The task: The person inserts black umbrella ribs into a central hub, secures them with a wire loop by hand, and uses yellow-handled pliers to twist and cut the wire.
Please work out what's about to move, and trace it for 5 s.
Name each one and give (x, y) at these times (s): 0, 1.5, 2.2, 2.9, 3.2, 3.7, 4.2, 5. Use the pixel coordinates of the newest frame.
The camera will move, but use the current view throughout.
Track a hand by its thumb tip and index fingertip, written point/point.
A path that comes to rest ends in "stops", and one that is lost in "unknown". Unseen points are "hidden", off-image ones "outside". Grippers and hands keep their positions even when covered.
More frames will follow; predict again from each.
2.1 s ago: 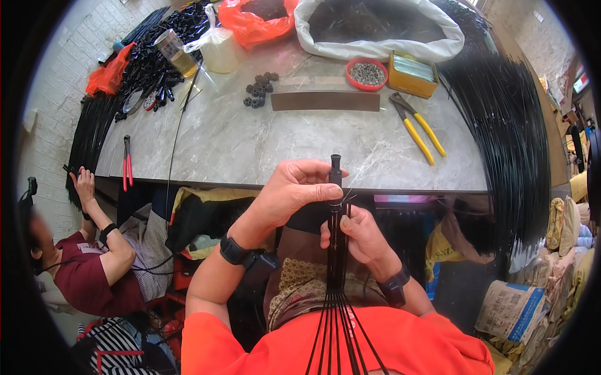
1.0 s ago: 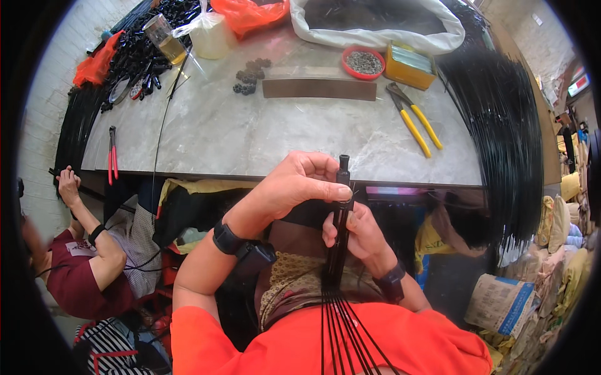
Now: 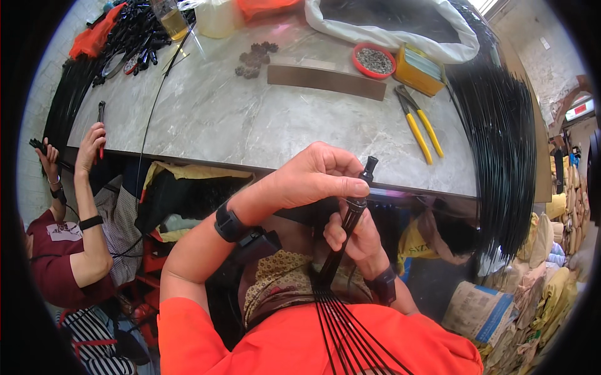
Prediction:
black umbrella frame with ribs and wired hub: (339, 246) (338, 245) (339, 249) (333, 255) stops
left hand: (365, 185)/(364, 186) (359, 186)/(357, 185) (336, 225)/(349, 160) (320, 229)/(326, 197) (315, 232)/(320, 195) (307, 236)/(314, 202) (307, 242)/(315, 213) (304, 236)/(311, 202)
right hand: (360, 217)/(335, 204) (360, 218)/(335, 206) (351, 220)/(324, 220) (333, 226)/(313, 224) (327, 235)/(311, 225) (310, 246)/(306, 227) (306, 247)/(303, 231) (316, 228)/(307, 229)

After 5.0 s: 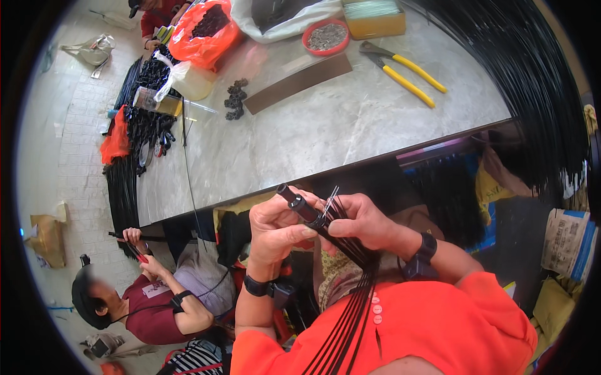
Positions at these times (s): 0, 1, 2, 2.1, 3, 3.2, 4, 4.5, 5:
black umbrella frame with ribs and wired hub: (347, 246) (349, 245) (356, 232) (356, 233) (330, 250) (330, 249) (312, 253) (299, 252) (289, 251)
left hand: (313, 234)/(309, 203) (321, 238)/(319, 213) (341, 265)/(339, 257) (340, 264)/(338, 256) (305, 261)/(308, 250) (299, 260)/(305, 251) (305, 249)/(285, 235) (290, 246)/(277, 239) (277, 245)/(267, 232)
right hand: (328, 222)/(322, 225) (336, 212)/(327, 229) (353, 176)/(344, 189) (354, 176)/(344, 189) (321, 223)/(323, 224) (319, 221)/(322, 223) (308, 237)/(315, 233) (309, 245)/(310, 237) (294, 249)/(293, 241)

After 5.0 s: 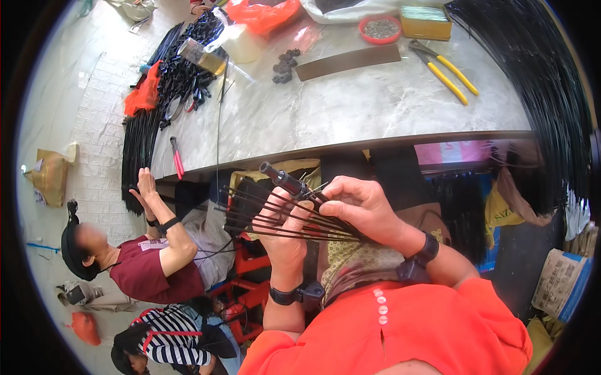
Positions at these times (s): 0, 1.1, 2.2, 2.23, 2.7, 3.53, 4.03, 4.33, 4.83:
black umbrella frame with ribs and wired hub: (316, 210) (309, 230) (294, 215) (293, 215) (293, 210) (301, 209) (300, 212) stops
left hand: (306, 202)/(297, 187) (298, 220)/(290, 206) (283, 207)/(276, 204) (283, 207)/(275, 203) (283, 203)/(275, 195) (289, 200)/(287, 187) (293, 202)/(287, 190) (290, 204)/(287, 190) (290, 210)/(291, 198)
right hand: (322, 208)/(322, 201) (312, 220)/(319, 216) (298, 208)/(303, 210) (298, 207)/(303, 209) (297, 205)/(305, 202) (302, 203)/(310, 197) (303, 209)/(307, 202) (303, 209)/(311, 196) (299, 207)/(304, 198)

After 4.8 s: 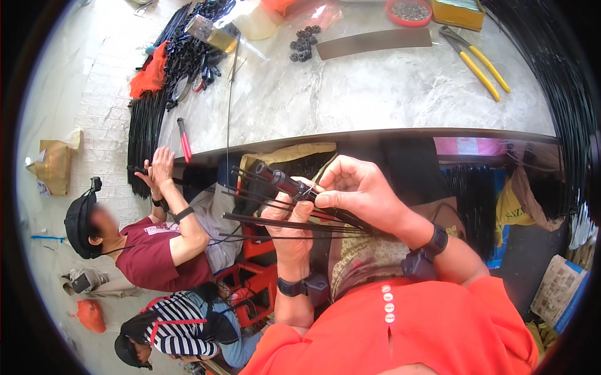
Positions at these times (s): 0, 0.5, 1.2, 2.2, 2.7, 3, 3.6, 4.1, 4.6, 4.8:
black umbrella frame with ribs and wired hub: (317, 207) (310, 211) (309, 204) (306, 212) (296, 214) (296, 217) (296, 207) (323, 198) (340, 195) (344, 191)
left hand: (309, 203)/(310, 189) (303, 211)/(294, 193) (287, 202)/(291, 179) (304, 211)/(295, 197) (293, 219)/(286, 202) (289, 221)/(279, 204) (292, 207)/(281, 198) (327, 195)/(315, 179) (347, 190)/(334, 173) (349, 186)/(335, 171)
right hand: (320, 200)/(324, 190) (317, 207)/(317, 195) (317, 200)/(317, 190) (318, 214)/(314, 205) (313, 218)/(308, 204) (308, 219)/(304, 210) (307, 213)/(307, 204) (340, 194)/(344, 171) (358, 191)/(357, 164) (358, 183)/(362, 166)

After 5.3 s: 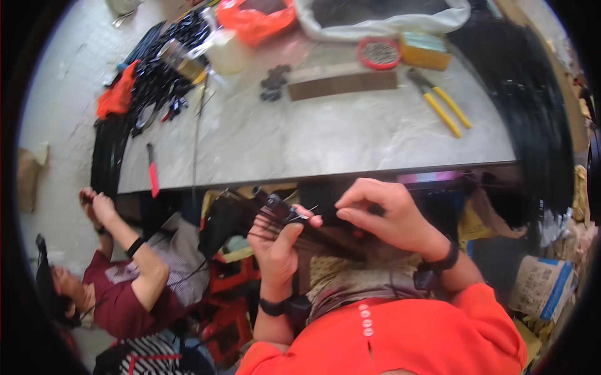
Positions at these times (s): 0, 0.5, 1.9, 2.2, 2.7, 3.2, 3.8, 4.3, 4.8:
black umbrella frame with ribs and wired hub: (302, 230) (282, 239) (260, 255) (262, 262) (258, 263) (255, 267) (288, 240) (302, 217) (280, 218)
left hand: (301, 223)/(297, 211) (279, 239)/(265, 225) (261, 264)/(252, 246) (263, 269)/(254, 253) (255, 276)/(251, 255) (249, 281)/(249, 260) (288, 248)/(275, 230) (303, 220)/(288, 197) (274, 221)/(265, 201)
right hand: (341, 218)/(340, 206) (296, 241)/(295, 227) (282, 266)/(277, 255) (292, 282)/(285, 267) (299, 293)/(291, 276) (304, 305)/(290, 286) (329, 242)/(317, 228) (365, 201)/(356, 194) (299, 216)/(299, 207)

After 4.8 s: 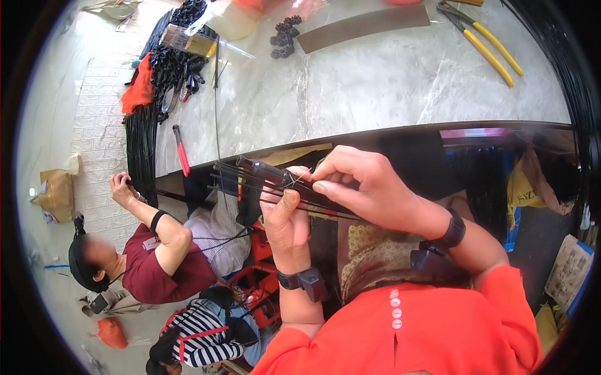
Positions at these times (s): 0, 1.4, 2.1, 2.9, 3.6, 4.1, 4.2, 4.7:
black umbrella frame with ribs and wired hub: (302, 190) (291, 209) (288, 215) (285, 223) (285, 220) (287, 218) (288, 218) (303, 207)
left hand: (295, 194)/(287, 170) (284, 216)/(277, 197) (284, 229)/(279, 205) (266, 232)/(280, 215) (272, 234)/(277, 213) (287, 229)/(279, 211) (289, 226)/(280, 211) (303, 210)/(290, 193)
right hand: (323, 187)/(323, 176) (305, 210)/(300, 196) (304, 214)/(300, 196) (308, 225)/(309, 219) (309, 229)/(308, 222) (306, 230)/(304, 217) (307, 229)/(305, 217) (326, 213)/(321, 204)

